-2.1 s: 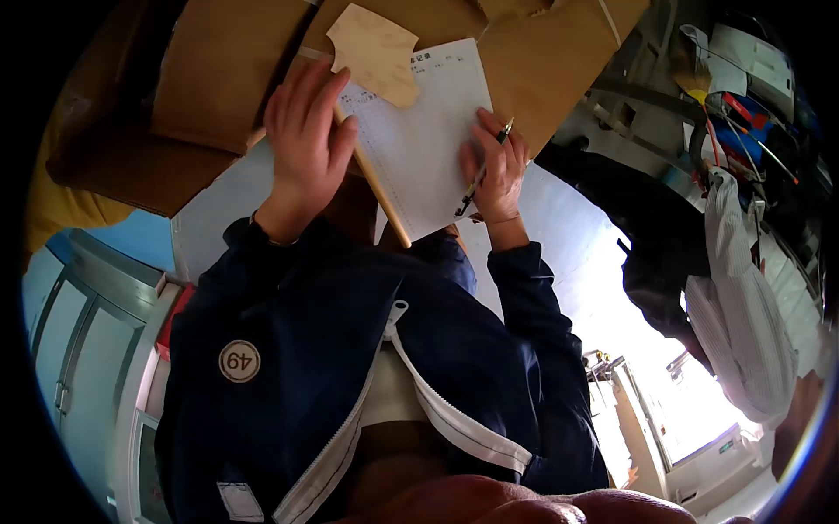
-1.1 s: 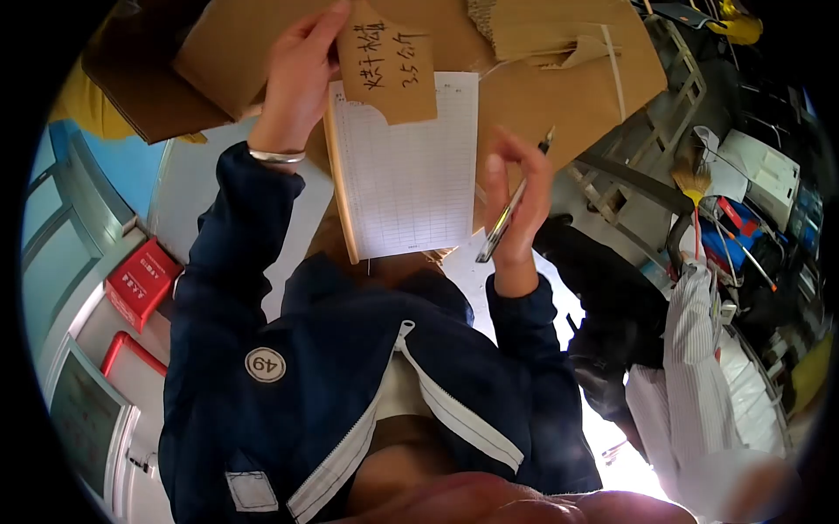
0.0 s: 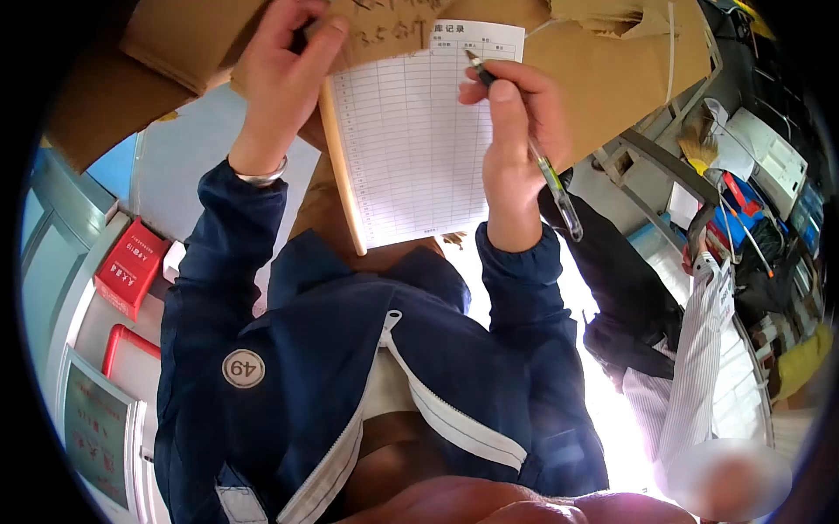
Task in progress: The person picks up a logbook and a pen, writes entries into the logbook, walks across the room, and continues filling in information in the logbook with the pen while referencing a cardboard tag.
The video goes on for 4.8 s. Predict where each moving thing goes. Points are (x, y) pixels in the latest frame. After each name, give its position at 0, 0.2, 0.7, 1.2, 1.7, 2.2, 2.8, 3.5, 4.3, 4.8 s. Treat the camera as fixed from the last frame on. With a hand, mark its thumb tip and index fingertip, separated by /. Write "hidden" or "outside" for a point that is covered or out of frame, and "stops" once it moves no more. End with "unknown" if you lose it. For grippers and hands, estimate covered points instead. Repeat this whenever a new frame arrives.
brown cardboard tag with handwriting: (383, 26) (367, 19) (375, 12) (366, 15) (367, 17) (368, 17) (365, 19) (364, 12) (360, 16) (360, 17)
clear pen with black grip: (531, 147) (528, 136) (524, 113) (520, 110) (517, 110) (517, 108) (520, 113) (519, 114) (513, 118) (509, 116)
left hand: (329, 28)/outside (318, 21)/outside (325, 7)/outside (325, 9)/outside (326, 10)/outside (328, 9)/outside (321, 15)/outside (312, 20)/outside stops
right hand: (493, 85)/(488, 70) (486, 65)/(476, 67) (461, 44)/(473, 72) (456, 42)/(471, 71) (457, 40)/(470, 70) (457, 41)/(472, 73) (474, 42)/(469, 67) (484, 48)/(471, 61) (462, 47)/(463, 69) (456, 47)/(461, 72)

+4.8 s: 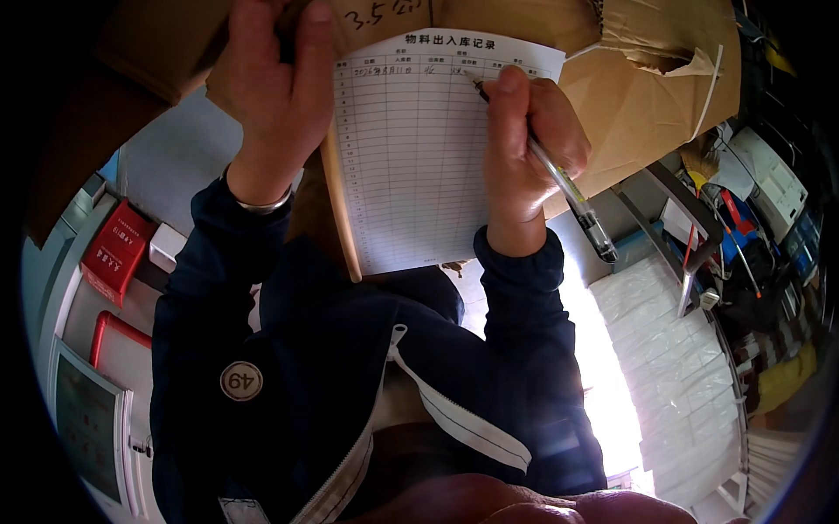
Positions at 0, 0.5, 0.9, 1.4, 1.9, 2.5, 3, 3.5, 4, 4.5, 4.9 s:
brown cardboard tag with handwriting: (380, 16) (379, 17) (381, 11) outside (389, 10) stops
clear pen with black grip: (548, 164) (550, 166) (560, 164) (577, 156) (560, 164) (559, 165) (560, 166) (562, 165) (572, 167) (566, 166) (564, 161)
left hand: (310, 11)/outside (312, 11)/outside (312, 4)/outside (324, 10)/outside stops
right hand: (498, 70)/(497, 99) (494, 72)/(500, 109) (544, 88)/(521, 90) (556, 77)/(524, 92) (508, 73)/(515, 117) (506, 78)/(513, 116) (513, 75)/(518, 119) (513, 75)/(517, 119) (560, 90)/(527, 102) (513, 75)/(518, 113) (517, 72)/(519, 113)

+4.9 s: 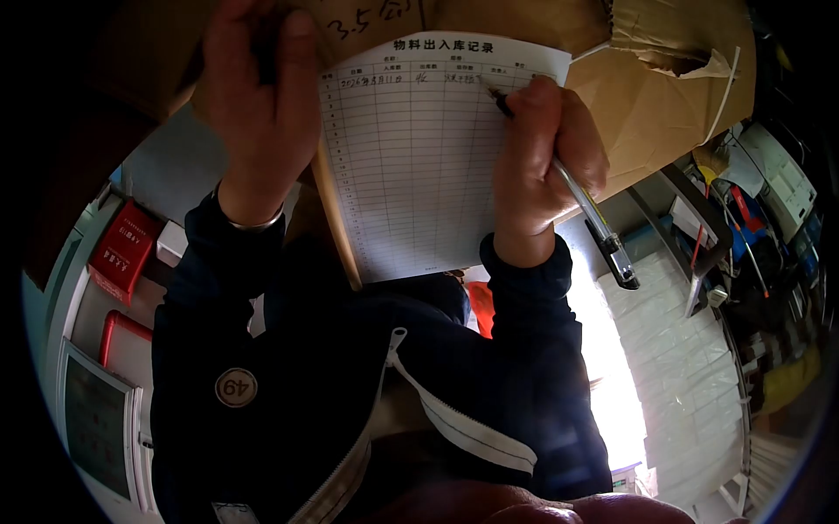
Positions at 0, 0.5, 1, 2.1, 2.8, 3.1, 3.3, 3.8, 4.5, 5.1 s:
clear pen with black grip: (565, 178) (565, 182) (567, 184) (609, 209) (588, 186) (580, 187) (579, 186) (579, 186) (586, 181) (584, 191)
right hand: (513, 78)/(515, 124) (514, 80)/(518, 130) (537, 85)/(518, 101) (568, 117)/(565, 109) (557, 95)/(533, 96) (526, 88)/(533, 131) (550, 86)/(526, 99) (541, 85)/(529, 109) (578, 105)/(540, 98) (558, 97)/(540, 110)

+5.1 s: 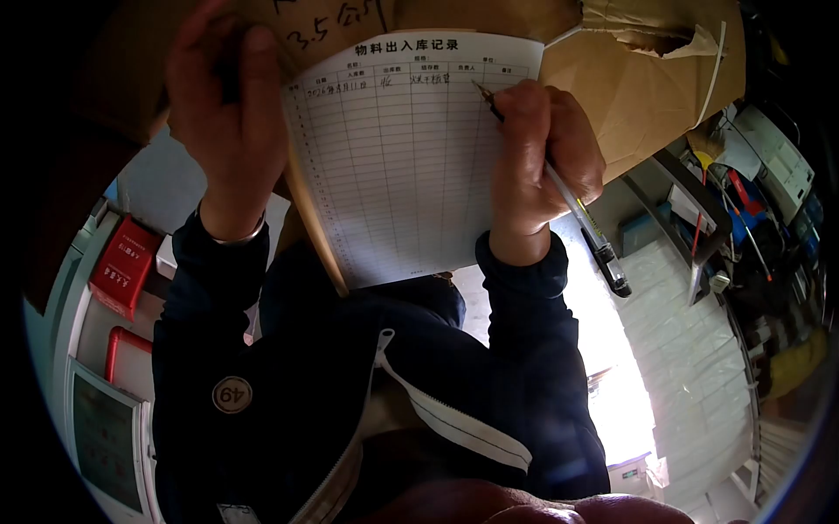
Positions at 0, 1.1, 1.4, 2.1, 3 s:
right hand: (520, 85)/(506, 101) (498, 81)/(506, 122) (523, 82)/(509, 105) (525, 80)/(510, 93) (519, 79)/(520, 123)

